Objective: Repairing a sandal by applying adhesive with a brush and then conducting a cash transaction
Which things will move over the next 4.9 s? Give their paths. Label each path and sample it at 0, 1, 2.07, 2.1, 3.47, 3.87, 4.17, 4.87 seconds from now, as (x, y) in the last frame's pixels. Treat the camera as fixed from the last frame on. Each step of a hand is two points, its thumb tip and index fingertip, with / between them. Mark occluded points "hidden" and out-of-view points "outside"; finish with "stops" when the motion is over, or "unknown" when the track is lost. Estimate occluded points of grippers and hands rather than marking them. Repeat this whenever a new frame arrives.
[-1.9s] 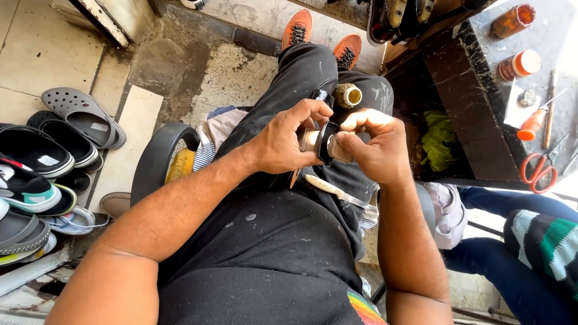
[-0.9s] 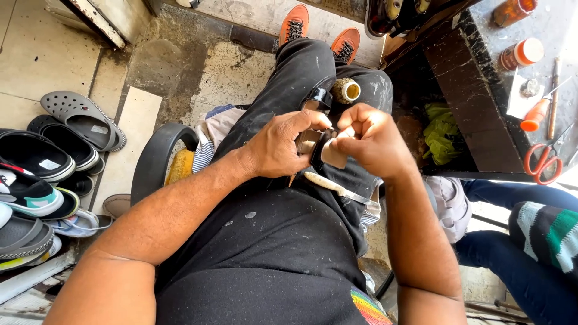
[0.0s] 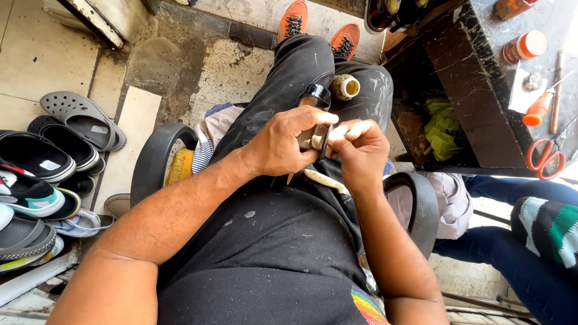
black and beige heeled sandal: (313, 135) (327, 141) (324, 136) (325, 134) (320, 140) stops
orange-handled scissors: (550, 150) (550, 150) (499, 161) (469, 180) (358, 148) (463, 135) (390, 151) (533, 150)
left hand: (317, 147)/(333, 121) (310, 140)/(321, 117) (326, 133)/(320, 106) (325, 133)/(320, 105) (323, 135)/(322, 92) (321, 131)/(317, 93) (319, 135)/(318, 94) (313, 131)/(309, 98)
right hand: (331, 135)/(351, 135) (335, 165)/(343, 135) (483, 186)/(495, 164) (456, 190)/(475, 167) (348, 161)/(370, 146) (426, 143)/(466, 129) (375, 169)/(404, 149) (536, 142)/(539, 156)

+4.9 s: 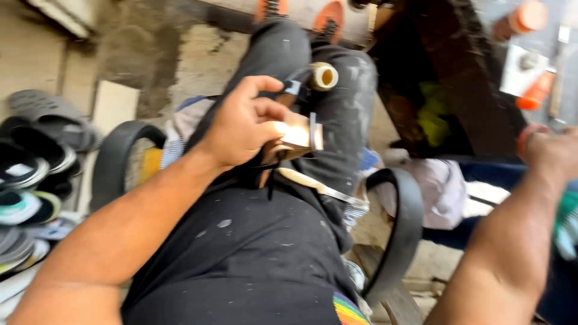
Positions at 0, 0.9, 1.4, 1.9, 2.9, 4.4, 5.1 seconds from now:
black and beige heeled sandal: (294, 134) (276, 116) (241, 107) (251, 109) (237, 156) (258, 172) (256, 172)
left hand: (285, 129)/(279, 91) (279, 146)/(279, 76) (235, 102)/(220, 50) (249, 147)/(235, 123) (215, 103)/(239, 76) (278, 108)/(301, 91) (288, 120)/(298, 101)
right hand: (538, 125)/(541, 140) (291, 127)/(306, 102) (251, 125)/(270, 68) (276, 113)/(297, 61) (270, 166)/(270, 134) (277, 152)/(294, 126) (273, 175)/(296, 125)

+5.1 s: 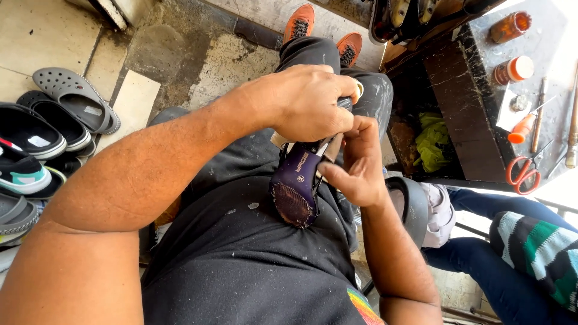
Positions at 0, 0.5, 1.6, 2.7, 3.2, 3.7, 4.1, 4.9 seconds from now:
black and beige heeled sandal: (303, 164) (279, 4) outside hidden outside stops
glue jar: (358, 88) (358, 88) (358, 88) (358, 88) (356, 87) (383, 66) (423, 87) (384, 88)
crusty metal jar lid: (518, 103) (518, 103) (518, 103) (518, 103) (518, 103) outside (465, 82) (450, 78)
left hand: (349, 121)/(349, 110) (246, 14)/outside (293, 6)/outside unknown
right hand: (319, 167)/(342, 130) (371, 124)/(380, 108) (332, 16)/outside (388, 115)/(388, 109) (521, 112)/(528, 106) (571, 70)/outside (465, 92)/(458, 84) (444, 91)/(453, 74)

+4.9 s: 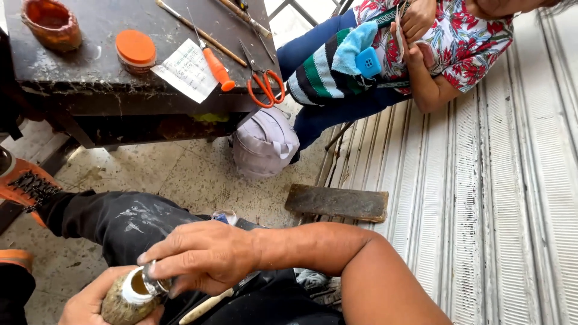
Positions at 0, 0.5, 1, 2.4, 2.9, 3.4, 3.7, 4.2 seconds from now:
glue jar: (129, 296) (96, 306) (111, 261) hidden hidden hidden (134, 22) hidden
crusty metal jar lid: (157, 278) (103, 288) (77, 272) hidden hidden hidden hidden hidden
knife with a pale handle: (221, 296) (221, 296) (221, 296) (221, 296) (214, 298) (231, 117) (194, 55) hidden
left hand: (163, 304)/(150, 277) (134, 307)/(119, 284) (125, 285)/(102, 264) (102, 319)/(71, 301) outside outside outside outside
right hand: (176, 290)/(150, 270) (129, 304)/(98, 280) (105, 278)/(82, 252) unknown

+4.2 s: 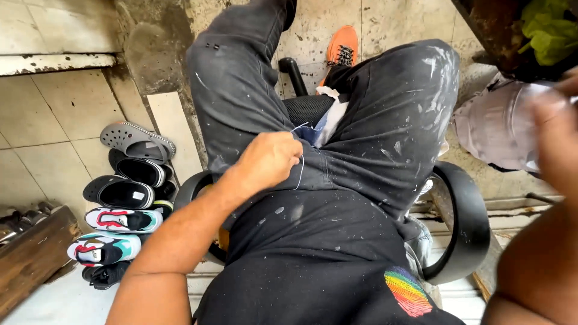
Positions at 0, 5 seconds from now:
right hand: (544, 95)/(551, 89) outside

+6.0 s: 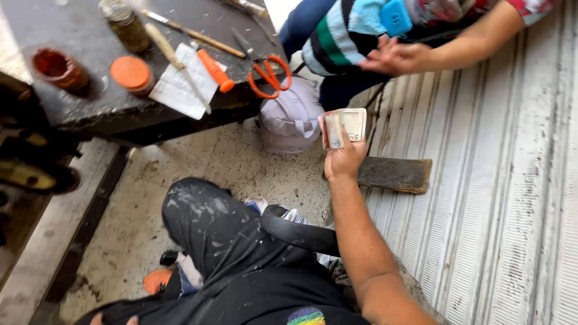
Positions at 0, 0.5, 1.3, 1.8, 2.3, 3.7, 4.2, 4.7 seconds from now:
bunch of banknotes: (343, 127) (210, 215) (187, 229) (193, 236) (198, 232) (196, 245) (195, 251) (189, 261)
right hand: (338, 125)/(349, 118) (212, 204)/(200, 183) (198, 205)/(189, 188) (188, 214)/(186, 198) (196, 220)/(184, 195) (420, 68)/(393, 51) (407, 71)/(374, 58) (223, 193)/(218, 183)

